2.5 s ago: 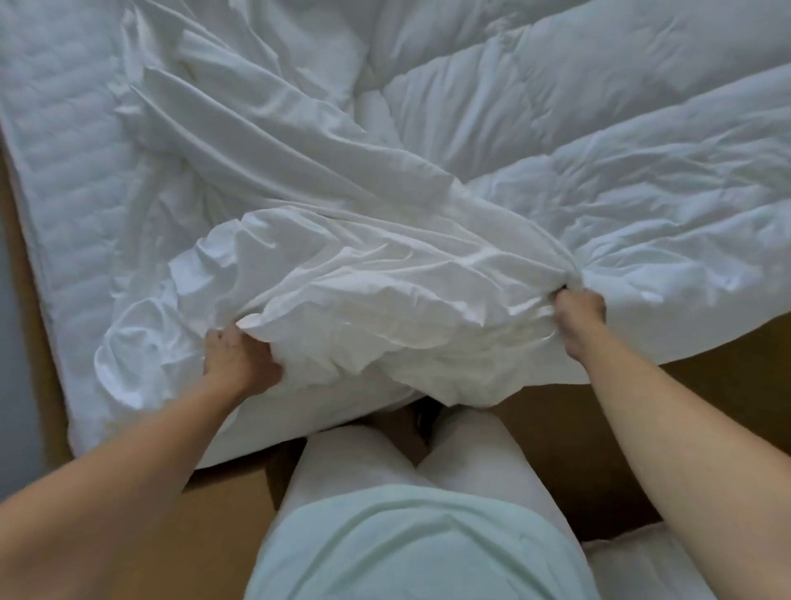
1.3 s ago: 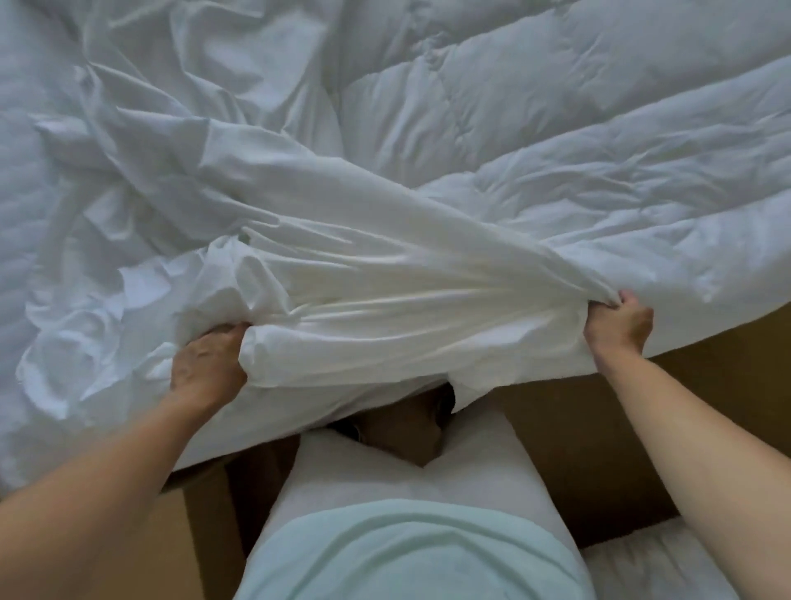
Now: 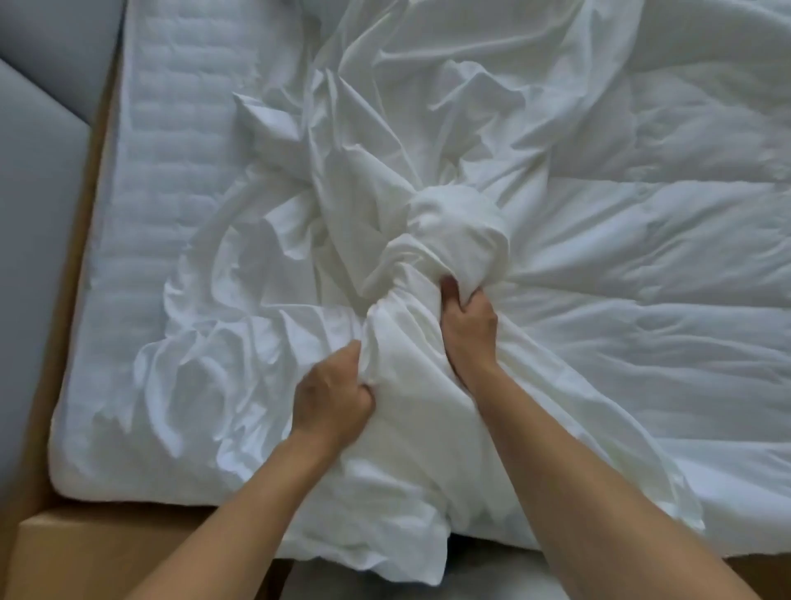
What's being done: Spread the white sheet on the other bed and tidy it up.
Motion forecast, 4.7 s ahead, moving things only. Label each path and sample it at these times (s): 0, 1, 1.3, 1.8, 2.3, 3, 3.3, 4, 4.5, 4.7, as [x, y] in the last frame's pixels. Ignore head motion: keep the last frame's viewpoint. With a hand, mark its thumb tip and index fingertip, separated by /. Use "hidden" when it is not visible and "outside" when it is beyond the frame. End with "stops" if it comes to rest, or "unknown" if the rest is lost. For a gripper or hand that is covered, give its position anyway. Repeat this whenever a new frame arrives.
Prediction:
white sheet (duvet cover): [383, 266] [427, 252] [416, 237] [425, 231] [409, 231] [422, 239] [428, 238] [451, 282] [414, 260] [400, 242]
white quilted duvet: [661, 272] [661, 272] [661, 272] [661, 272] [697, 265] outside outside outside outside outside
left hand: [357, 381]/[369, 362] [325, 334]/[335, 318] [478, 291]/[487, 274] [445, 319]/[447, 262] [423, 317]/[431, 267] [395, 383]/[332, 365] [362, 417]/[315, 384] [477, 428]/[498, 432] [441, 411]/[393, 391] [384, 340]/[373, 338]
right hand: [444, 277]/[446, 298] [486, 268]/[498, 257] [459, 305]/[481, 267] [497, 310]/[497, 292] [457, 323]/[502, 264] [392, 380]/[370, 379] [391, 379]/[399, 335] [466, 571]/[529, 578] [437, 402]/[436, 359] [421, 396]/[450, 367]

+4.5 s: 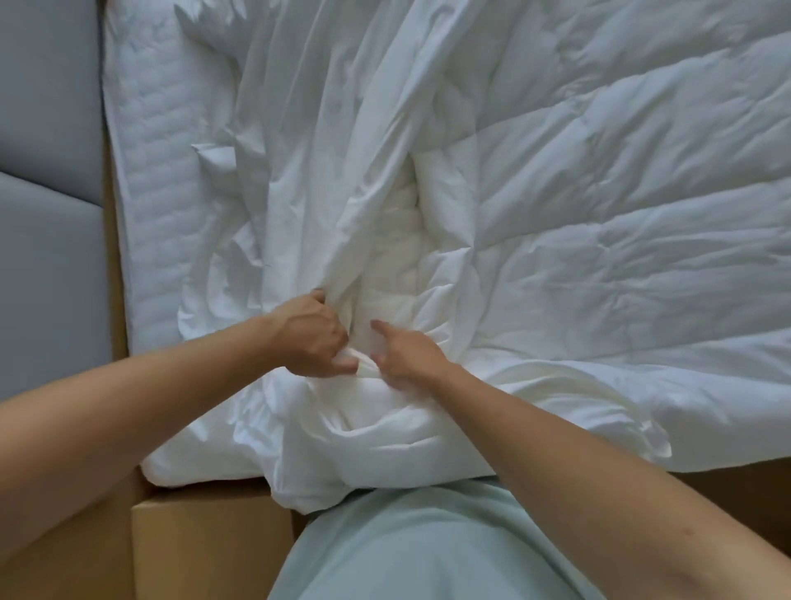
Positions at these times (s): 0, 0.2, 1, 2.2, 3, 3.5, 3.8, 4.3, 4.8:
white sheet (duvet cover): [315, 241] [306, 230] [304, 241] [295, 248] [288, 241] [287, 232] [288, 238] [277, 212] [260, 215]
white quilted duvet: [606, 216] [590, 218] [564, 197] [545, 206] [543, 202] [523, 192] [528, 186] [520, 171] [499, 166]
left hand: [354, 357]/[319, 350] [311, 312]/[307, 313] [338, 334]/[335, 308] [318, 345]/[313, 336] [312, 347]/[304, 334] [315, 335]/[302, 324] [327, 346]/[311, 321] [334, 288]/[319, 282] [317, 286]/[286, 240]
right hand: [372, 353]/[375, 319] [364, 352]/[399, 324] [476, 291]/[470, 266] [420, 317]/[407, 327] [434, 247]/[435, 224] [383, 268]/[396, 264] [417, 182]/[420, 205] [346, 222]/[369, 186] [287, 189]/[296, 185]

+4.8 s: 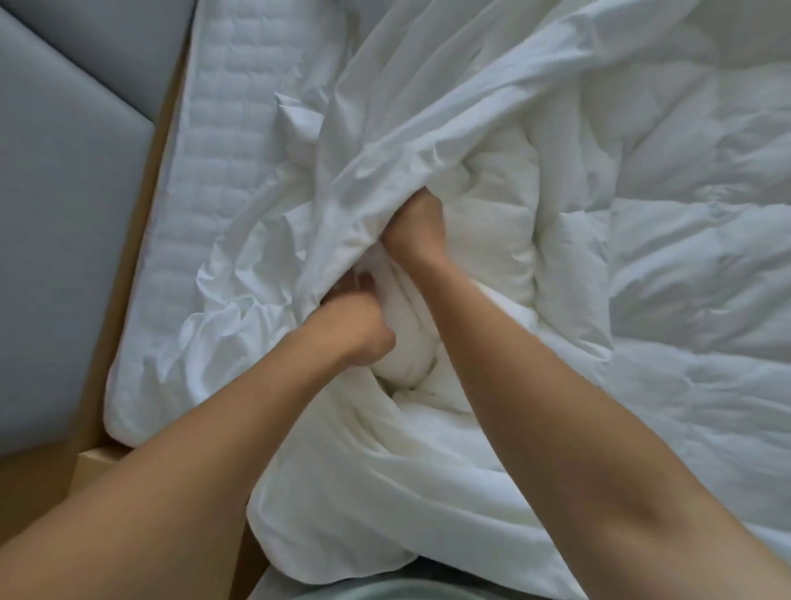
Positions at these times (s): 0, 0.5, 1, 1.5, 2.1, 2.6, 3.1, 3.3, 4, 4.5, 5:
white sheet (duvet cover): [340, 223] [348, 247] [337, 264] [322, 271] [322, 303] [309, 322] [315, 325] [312, 328] [410, 276] [572, 278] [501, 342]
white quilted duvet: [637, 272] [634, 296] [626, 307] [608, 310] [607, 331] [583, 351] outside stops
left hand: [376, 328]/[356, 259] [352, 399]/[357, 386] [350, 394]/[344, 387] [358, 411]/[355, 406] [328, 403]/[307, 366] [309, 396]/[305, 382] [272, 383]/[276, 374] [318, 401]/[318, 377] [439, 355]/[378, 320] [673, 385]/[677, 384] [559, 406]/[543, 416]
right hand: [380, 203]/[389, 199] [383, 235]/[375, 242] [330, 328]/[370, 326] [331, 318]/[330, 325] [361, 360]/[376, 361] [373, 381]/[367, 382] [343, 398]/[348, 414] [351, 502]/[389, 508] [475, 500]/[489, 531] [700, 430]/[685, 425] [544, 505]/[528, 504]

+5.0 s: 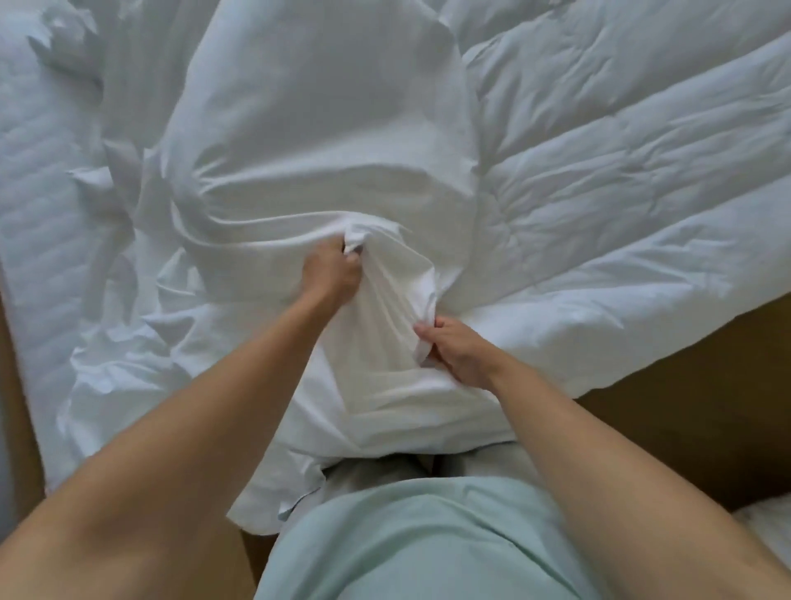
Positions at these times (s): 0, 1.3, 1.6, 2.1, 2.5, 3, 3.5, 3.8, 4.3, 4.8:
white sheet (duvet cover): [290, 223] [305, 226] [296, 232] [317, 217] [375, 202] [327, 196] [343, 190] [364, 196] [349, 243] [270, 285]
left hand: [363, 244]/[362, 261] [365, 359]/[381, 361] [358, 365]/[370, 373] [330, 340]/[354, 329] [465, 352]/[432, 296] [434, 265]/[444, 270] [425, 250]/[437, 255] [417, 255]/[423, 251] [361, 341]/[321, 337] [286, 414]/[290, 410]
right hand: [412, 328]/[403, 336] [403, 389]/[412, 367] [397, 372]/[404, 362] [572, 298]/[591, 347] [550, 226]/[583, 266] [501, 240]/[471, 275] [484, 290]/[479, 287] [545, 271]/[558, 286] [558, 207]/[577, 221] [340, 384]/[360, 369]

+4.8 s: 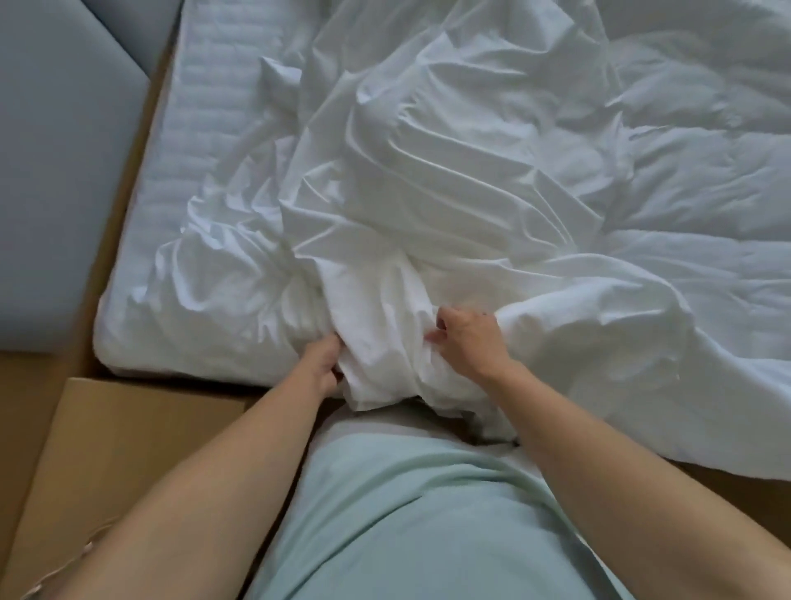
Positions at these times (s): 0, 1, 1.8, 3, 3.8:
white sheet (duvet cover): [408, 223] [418, 205] [405, 194] [435, 217] [544, 201]
left hand: [358, 334]/[357, 335] [306, 233]/[298, 239] [294, 256]/[296, 249] [423, 291]/[435, 281] [559, 316]/[558, 273]
right hand: [423, 331]/[443, 329] [435, 306]/[442, 302] [411, 308]/[432, 294] [553, 375]/[581, 365] [744, 235]/[751, 234]

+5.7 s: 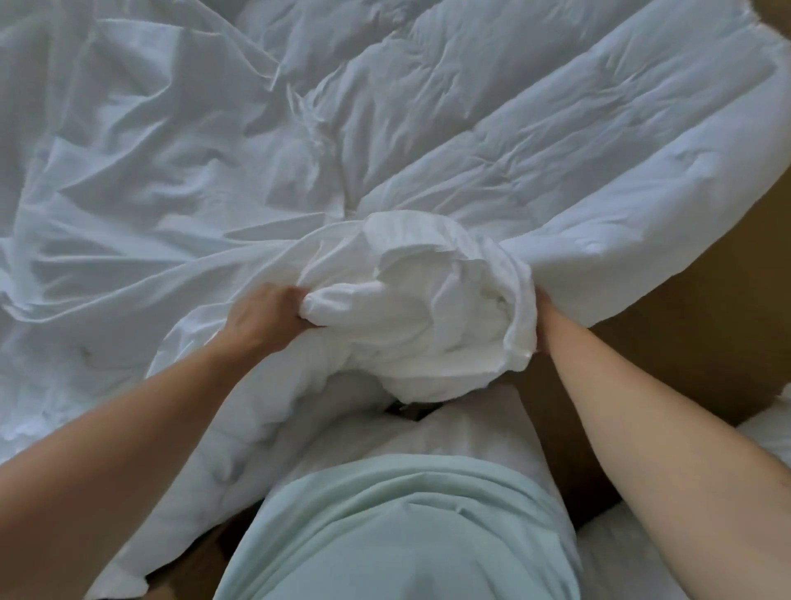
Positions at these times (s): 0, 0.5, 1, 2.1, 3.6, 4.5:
white sheet (duvet cover): [222, 254] [362, 206] [311, 189] [520, 69] outside outside
left hand: [328, 314]/[312, 310] [269, 343]/[267, 327] [478, 288]/[455, 215] [490, 272]/[499, 258] outside outside

